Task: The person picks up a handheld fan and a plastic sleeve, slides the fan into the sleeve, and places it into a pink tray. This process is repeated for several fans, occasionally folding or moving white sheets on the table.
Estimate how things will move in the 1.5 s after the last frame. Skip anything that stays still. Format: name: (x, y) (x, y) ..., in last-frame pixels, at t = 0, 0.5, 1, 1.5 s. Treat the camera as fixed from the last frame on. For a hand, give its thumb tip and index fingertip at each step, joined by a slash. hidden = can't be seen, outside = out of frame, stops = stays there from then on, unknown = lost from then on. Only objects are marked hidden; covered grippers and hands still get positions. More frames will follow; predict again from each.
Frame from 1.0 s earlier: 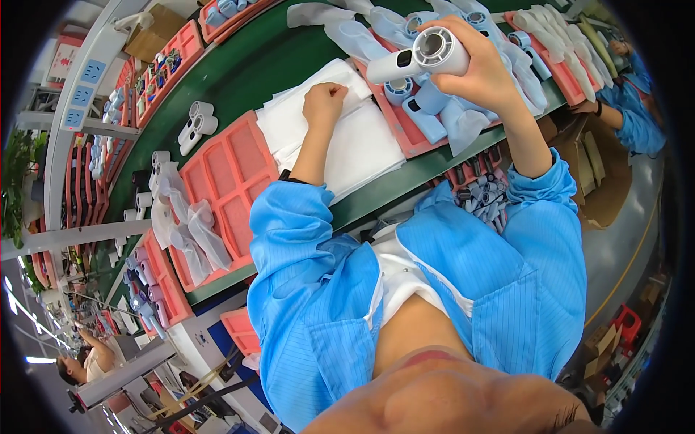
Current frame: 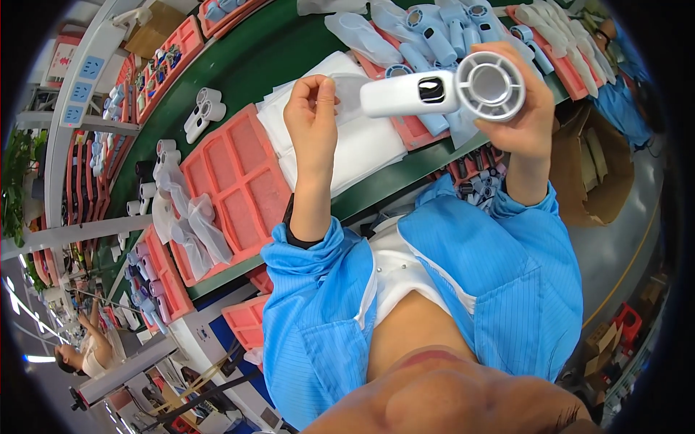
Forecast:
white handheld fan: (451, 91) (400, 113) (471, 107) (394, 139)
translucent plastic sleeve: (349, 97) (356, 118) (354, 116) (355, 126)
left hand: (326, 82)/(329, 85) (349, 100)/(354, 100) (317, 102)/(329, 100) (334, 119)/(343, 118)
right hand: (486, 118)/(478, 54) (417, 130)/(398, 87) (499, 130)/(504, 76) (413, 152)/(387, 109)

